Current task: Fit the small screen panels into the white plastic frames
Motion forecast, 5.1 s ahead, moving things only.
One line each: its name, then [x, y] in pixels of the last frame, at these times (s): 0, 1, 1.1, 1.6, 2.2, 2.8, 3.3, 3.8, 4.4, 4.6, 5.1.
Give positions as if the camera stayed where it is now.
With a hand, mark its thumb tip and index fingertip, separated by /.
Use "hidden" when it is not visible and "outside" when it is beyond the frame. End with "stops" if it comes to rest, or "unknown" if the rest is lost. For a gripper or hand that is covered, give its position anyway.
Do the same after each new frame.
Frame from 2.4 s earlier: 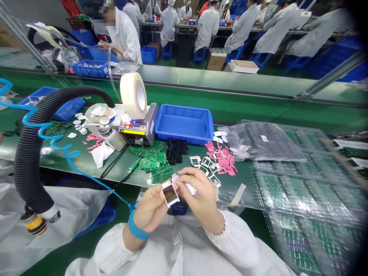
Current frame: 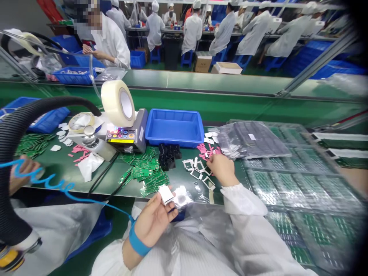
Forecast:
white plastic frame with dark screen: [166, 195] [146, 201] [148, 200] [142, 217] [56, 244] [109, 203] [126, 209] [127, 206] [127, 224] [123, 218] [120, 204]
white backing sheet: [166, 193] [146, 201] [148, 200] hidden hidden hidden hidden hidden hidden [123, 216] [120, 203]
pink connector strip: [208, 159] [152, 209] [154, 207] [144, 217] hidden hidden hidden hidden hidden hidden [122, 211]
left hand: [161, 191]/[168, 188] [143, 201]/[150, 189] [141, 202]/[149, 189] [137, 226]/[146, 214] [53, 250]/[53, 234] [106, 202]/[105, 195] [121, 212]/[125, 197] [126, 206]/[128, 193] [126, 225]/[133, 218] [119, 219]/[134, 199] [115, 201]/[121, 195]
right hand: [210, 161]/[212, 164] [156, 219]/[151, 200] [153, 216]/[155, 192] [143, 220]/[143, 218] [133, 146]/[134, 147] [104, 218]/[114, 221] [129, 205]/[131, 210] [130, 195]/[134, 201] [132, 222]/[120, 222] [129, 223]/[117, 231] [147, 165]/[148, 163]

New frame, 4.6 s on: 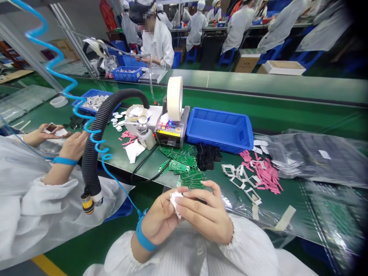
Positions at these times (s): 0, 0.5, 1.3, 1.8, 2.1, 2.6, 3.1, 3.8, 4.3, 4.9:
white plastic frame with dark screen: [177, 203] [166, 190] hidden hidden [206, 211] hidden hidden hidden hidden hidden
white backing sheet: [177, 202] [166, 189] hidden hidden hidden hidden hidden hidden hidden hidden
green circuit board: hidden hidden [226, 227] [237, 237] [240, 206] [296, 99] [263, 114] [284, 123] stops
white plastic frame: hidden hidden hidden hidden hidden hidden hidden [243, 173] [183, 203] [113, 209]
left hand: [175, 203]/[183, 190] [163, 186]/[166, 183] [192, 203]/[209, 217] [199, 214]/[214, 219] [205, 199]/[208, 192] [203, 175]/[204, 171] [186, 189]/[186, 185] [210, 201]/[208, 189] [183, 195]/[187, 198] [112, 210]/[114, 202]
right hand: [184, 209]/[173, 213] [187, 161]/[187, 160] [216, 217]/[208, 179] [217, 218]/[202, 193] [217, 204]/[212, 185] [271, 121]/[272, 117] [258, 120]/[262, 116] [243, 178]/[244, 186] [212, 168]/[214, 162] [223, 164]/[222, 165]

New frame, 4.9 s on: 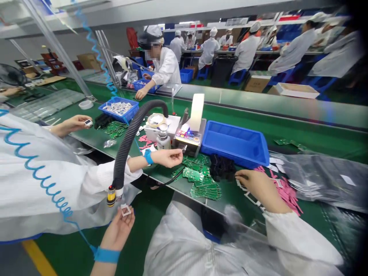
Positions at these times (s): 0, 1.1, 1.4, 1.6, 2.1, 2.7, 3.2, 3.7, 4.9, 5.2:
white plastic frame: [125, 209] [196, 227] [238, 233] [247, 229] [254, 252] [250, 246] [253, 243] [249, 240] [231, 212] [232, 218]
small dark screen panel: [237, 177] [208, 217] [247, 222] [254, 220] [259, 228] [254, 224] [253, 222] [250, 220] [245, 207] [243, 211]
left hand: [125, 210]/[127, 203] [193, 219]/[204, 218] [236, 222]/[251, 234] [243, 220]/[256, 232] [255, 246]/[263, 249] [248, 239]/[259, 242] [251, 240]/[263, 241] [246, 237]/[258, 238] [226, 199]/[238, 209] [229, 209]/[236, 211]
right hand: [238, 177]/[237, 178] [214, 215]/[206, 214] [247, 217]/[244, 216] [248, 214]/[242, 212] [267, 218]/[266, 225] [260, 214]/[259, 223] [259, 214]/[257, 223] [255, 213]/[254, 222] [247, 210]/[242, 204] [237, 213]/[235, 203]

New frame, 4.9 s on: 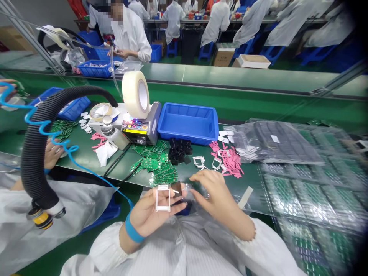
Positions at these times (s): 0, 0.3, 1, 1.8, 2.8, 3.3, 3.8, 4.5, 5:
white plastic frame: [163, 199] [160, 206] [147, 227] [165, 225] [162, 199] [166, 198] [167, 188] [168, 196] [167, 218]
small dark screen panel: [177, 189] [172, 195] [165, 207] [173, 200] [179, 191] [166, 198] [167, 188] [168, 196] [167, 219]
white backing sheet: hidden hidden hidden hidden hidden hidden hidden [224, 150] [181, 207]
left hand: [159, 186]/[171, 193] [156, 198]/[167, 196] [141, 219]/[165, 222] [162, 226]/[179, 218] [155, 187]/[171, 191] [160, 191]/[175, 189] [163, 182]/[171, 178] [162, 189]/[176, 187] [162, 213]/[179, 210]
right hand: [191, 187]/[188, 182] [169, 198]/[167, 189] [175, 208]/[175, 194] [179, 187]/[177, 195] [184, 194]/[181, 183] [171, 202]/[171, 191] [207, 160]/[207, 146] [227, 144]/[220, 143] [175, 202]/[176, 207]

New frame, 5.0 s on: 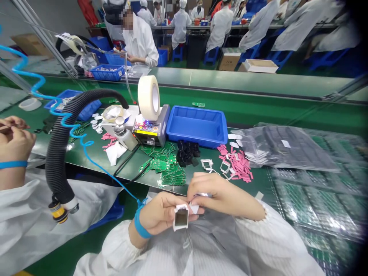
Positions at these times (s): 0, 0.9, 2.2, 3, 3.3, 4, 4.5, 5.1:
white plastic frame: [181, 218] [168, 186] [184, 188] [182, 190] [183, 192] [176, 193] [173, 191] [173, 190]
small dark screen panel: [181, 219] [168, 186] [186, 193] hidden hidden hidden hidden hidden
white backing sheet: [194, 207] [180, 177] [184, 186] [182, 189] [183, 191] [175, 191] stops
pink connector strip: hidden hidden hidden [221, 153] [194, 198] [181, 200] [177, 199] [176, 200]
left hand: [177, 212]/[192, 210] [162, 177]/[175, 179] [178, 183]/[187, 183] [178, 184]/[186, 184] [178, 187]/[186, 185] [171, 188]/[180, 183] [172, 185]/[180, 187] [170, 186]/[178, 185]
right hand: [189, 202]/[189, 207] [195, 186]/[196, 190] [192, 189]/[188, 180] [223, 154]/[224, 158] [202, 191]/[199, 197] [193, 192]/[189, 199] [187, 195]/[183, 196] [180, 194]/[175, 200]

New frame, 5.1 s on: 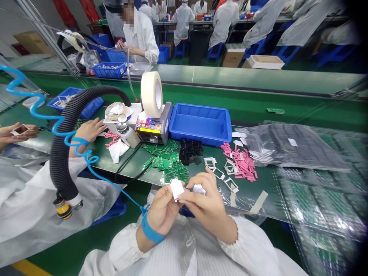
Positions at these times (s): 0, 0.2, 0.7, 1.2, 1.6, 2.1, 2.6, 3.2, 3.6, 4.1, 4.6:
white plastic frame: [177, 189] [178, 192] [179, 193] [178, 193] [176, 192] [174, 193] [173, 191] [184, 199] [166, 196] [140, 198] [138, 198]
white backing sheet: [177, 189] [178, 191] [179, 193] [178, 192] [176, 192] [174, 192] [173, 191] [182, 196] [164, 193] hidden hidden
pink connector strip: [180, 199] [181, 201] [182, 203] [182, 202] [180, 201] [177, 203] [181, 198] [189, 201] [169, 197] [142, 197] [140, 197]
left hand: [174, 185]/[181, 184] [174, 188]/[182, 185] [177, 189]/[185, 188] [173, 188]/[181, 187] [172, 190]/[179, 196] [171, 188]/[180, 187] [165, 192]/[174, 180] [172, 207]/[191, 198] [161, 205]/[174, 192] [139, 210]/[142, 196] [142, 206]/[143, 195]
right hand: [184, 193]/[179, 199] [186, 196]/[183, 202] [191, 203]/[182, 204] [190, 193]/[187, 199] [188, 192]/[184, 197] [183, 203]/[177, 201] [183, 212]/[187, 189] [187, 200]/[188, 195] [167, 198]/[167, 193] [138, 204]/[139, 196] [135, 205]/[135, 200]

